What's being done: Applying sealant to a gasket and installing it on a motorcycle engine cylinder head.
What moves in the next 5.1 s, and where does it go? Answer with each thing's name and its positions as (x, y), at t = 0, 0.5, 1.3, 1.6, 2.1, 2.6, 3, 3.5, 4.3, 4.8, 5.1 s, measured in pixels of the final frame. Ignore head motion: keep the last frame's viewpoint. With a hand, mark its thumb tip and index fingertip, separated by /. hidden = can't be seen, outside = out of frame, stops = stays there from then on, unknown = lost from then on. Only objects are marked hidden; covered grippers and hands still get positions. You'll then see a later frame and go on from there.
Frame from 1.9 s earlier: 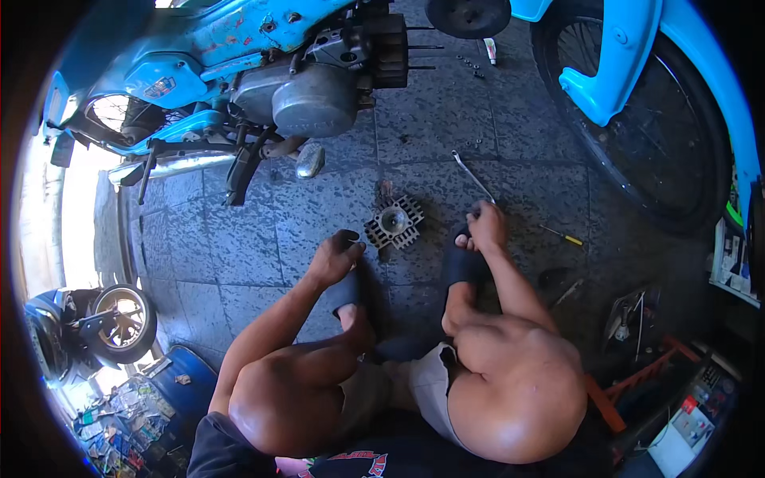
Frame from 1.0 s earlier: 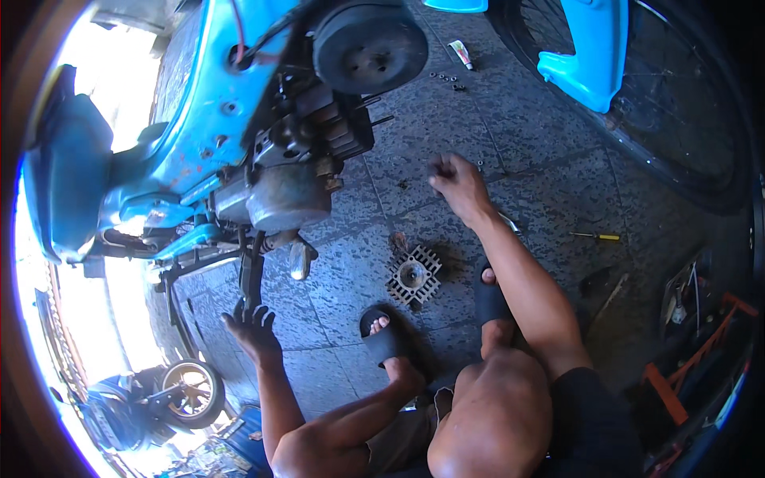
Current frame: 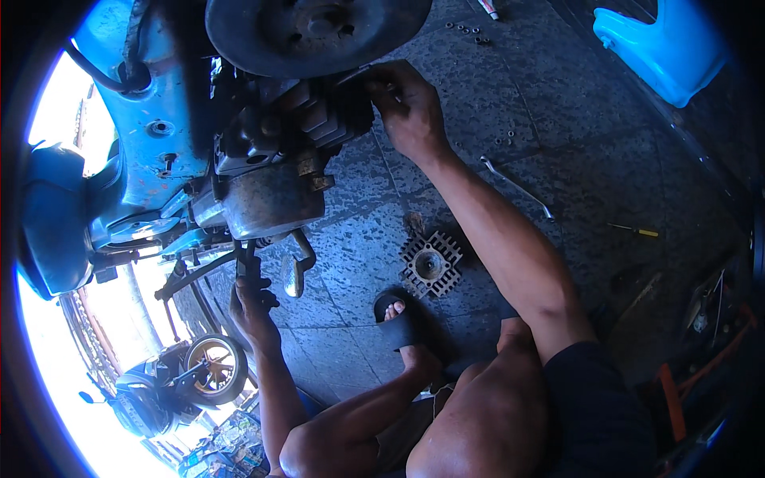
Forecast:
white and red sealant tube: (489, 7) (489, 7) (489, 7) (489, 7) (489, 7) (489, 7) (489, 7) (489, 7) (489, 7) outside outside
left hand: (238, 280)/(253, 265) (236, 279)/(253, 264) (235, 279)/(251, 263) (237, 280)/(252, 262) (238, 278)/(253, 264) (240, 276)/(256, 264) (241, 276)/(256, 263) (241, 276)/(256, 262) (242, 277)/(254, 261) (246, 275)/(260, 265) (255, 275)/(265, 272)
right hand: (370, 83)/(364, 73) (368, 79)/(366, 67) (370, 85)/(366, 74) (375, 97)/(368, 88) (402, 89)/(399, 80) (376, 114)/(381, 103) (364, 101)/(365, 96) (360, 103)/(359, 101) (428, 165)/(431, 165) (517, 57)/(523, 43) (485, 10)/outside

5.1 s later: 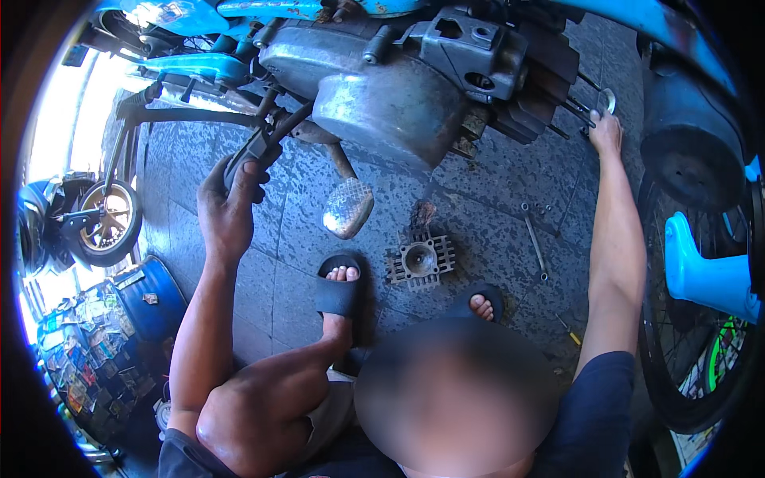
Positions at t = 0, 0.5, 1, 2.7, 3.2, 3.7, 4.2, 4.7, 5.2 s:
white and red sealant tube: (608, 102) (482, 286) (490, 292) (484, 270) stops
silver four-hole ring gasket: hidden hidden hidden hidden hidden (472, 255) (471, 279) (469, 292) (450, 296)
pale four-hole ring gasket: hidden hidden hidden hidden hidden (469, 257) (407, 278) (257, 199) (256, 175)
left hand: (252, 160)/(257, 161) (269, 152)/(269, 156) (252, 141)/(255, 161) (287, 169)/(273, 177) (273, 173)/(260, 165) (399, 269)/(411, 268) (373, 269)/(391, 275) (245, 201)/(261, 201) (243, 174)/(251, 161)
right hand: (593, 107)/(603, 105) (505, 264)/(507, 256) (482, 269)/(480, 269) (580, 113)/(570, 100) (588, 94)/(586, 95) (501, 263)/(499, 253) (499, 290)/(499, 278) (496, 293)/(493, 289) (476, 301)/(476, 293)

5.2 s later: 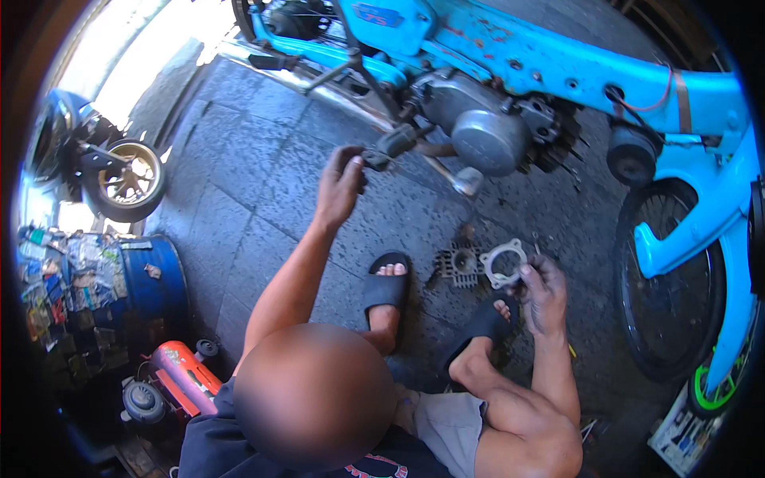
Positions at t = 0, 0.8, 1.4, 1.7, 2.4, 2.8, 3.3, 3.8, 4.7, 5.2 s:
white and red sealant tube: (506, 279) (506, 279) (534, 281) (567, 309) (567, 309) (554, 297) (558, 292) (565, 294) (556, 291) (546, 275)
silver four-hole ring gasket: (506, 264) (465, 247) (460, 235) (484, 222) (556, 273) (553, 267) (561, 264) (561, 269) (569, 274) (533, 249)
left hand: (356, 158)/(359, 153) (447, 246)/(445, 252) (443, 235)/(440, 242) (467, 221)/(460, 226) (550, 263)/(540, 257) (541, 269)/(539, 264) (550, 263)/(545, 258) (547, 270)/(543, 269) (556, 268)/(554, 263) (522, 243)/(516, 248)
right hand: (524, 264)/(522, 262) (524, 266)/(525, 262) (527, 283)/(531, 280) (563, 304)/(560, 303) (559, 299)/(558, 292) (547, 291)/(546, 285) (551, 286)/(549, 279) (558, 289)/(556, 283) (553, 296)/(548, 290) (542, 284)/(549, 280)

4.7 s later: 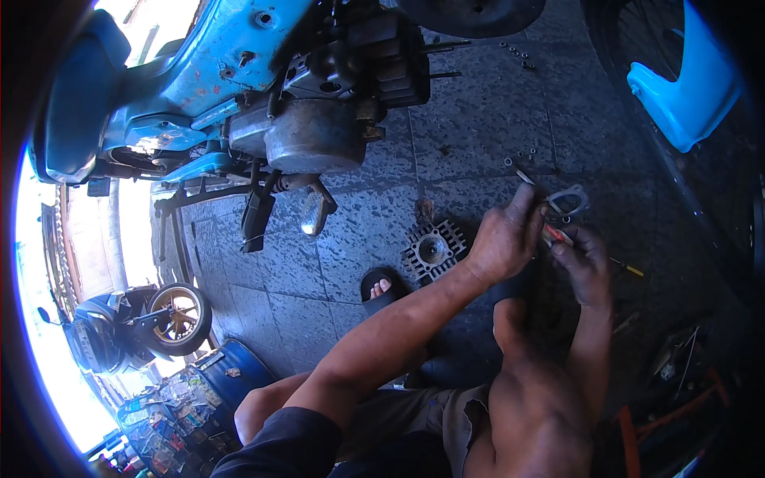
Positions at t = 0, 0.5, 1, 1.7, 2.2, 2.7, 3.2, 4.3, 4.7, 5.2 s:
white and red sealant tube: (557, 235) (531, 221) (560, 217) (567, 224) (557, 212) (572, 213) (562, 218) (591, 225) (578, 220) (550, 223)
silver four-hole ring gasket: (564, 202) (512, 184) (492, 175) (514, 175) (535, 188) (513, 170) (513, 169) (440, 249) (438, 249) (433, 249)
left hand: (539, 206)/(536, 198) (492, 187)/(493, 193) (479, 177)/(473, 177) (495, 196)/(500, 206) (512, 205)/(515, 210) (490, 194)/(493, 195) (487, 193)/(493, 194) (417, 242)/(414, 242) (415, 241)/(410, 240) (412, 239)/(405, 243)
right hand: (556, 243)/(550, 234) (536, 231)/(543, 223) (554, 224)/(560, 221) (564, 233)/(564, 228) (555, 221)/(551, 209) (573, 221)/(568, 210) (582, 229)/(580, 216) (617, 237)/(603, 219) (586, 236)/(581, 200) (554, 237)/(554, 208)

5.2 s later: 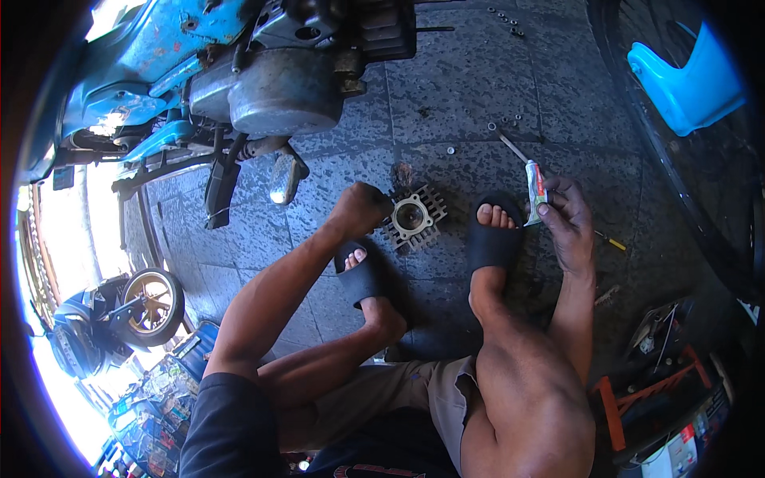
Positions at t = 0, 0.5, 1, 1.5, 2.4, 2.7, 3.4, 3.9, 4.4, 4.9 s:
white and red sealant tube: (537, 191) (529, 197) (496, 174) hidden hidden (495, 165) stops
silver four-hole ring gasket: (410, 216) (418, 209) (443, 131) (472, 151) (469, 151) (514, 23) (482, 17) (465, 8) (453, 0) (450, 6)
left hand: (388, 206)/(380, 210) (395, 199)/(390, 204) (413, 140)/(416, 146) (432, 144)/(433, 137) (438, 150)/(433, 120) (354, 252)/(361, 220) (232, 178)/(214, 157) (238, 175)/(218, 155) (233, 173)/(217, 152) (231, 174)/(216, 155)
right hand: (541, 206)/(541, 177) (535, 201)/(526, 187) (507, 192)/(503, 186) (509, 141)/(469, 146) (511, 173)/(452, 134) (526, 42)/(491, 13) (494, 29)/outside (458, 39)/outside (448, 28)/outside (444, 30)/outside

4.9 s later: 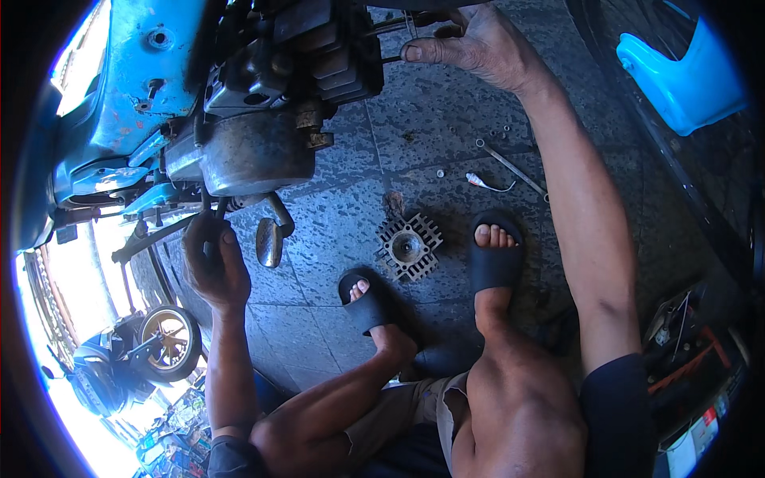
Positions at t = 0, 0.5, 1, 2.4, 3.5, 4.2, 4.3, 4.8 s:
silver four-hole ring gasket: (411, 26) (409, 30) (409, 31) (397, 28) (407, 37) (443, 54) (439, 80) (429, 53)
left hand: (223, 231)/(205, 213) (224, 231)/(204, 212) (224, 229)/(206, 211) (333, 217)/(314, 178) (422, 112)/(399, 113) (403, 79)/(385, 85) (424, 78)/(406, 81) (404, 67)/(407, 72)
right hand: (407, 58)/outside (402, 56)/outside (403, 57)/(404, 2) (390, 61)/outside (401, 71)/(409, 5) (429, 89)/(440, 9) (433, 115)/(434, 32) (414, 102)/(455, 24)

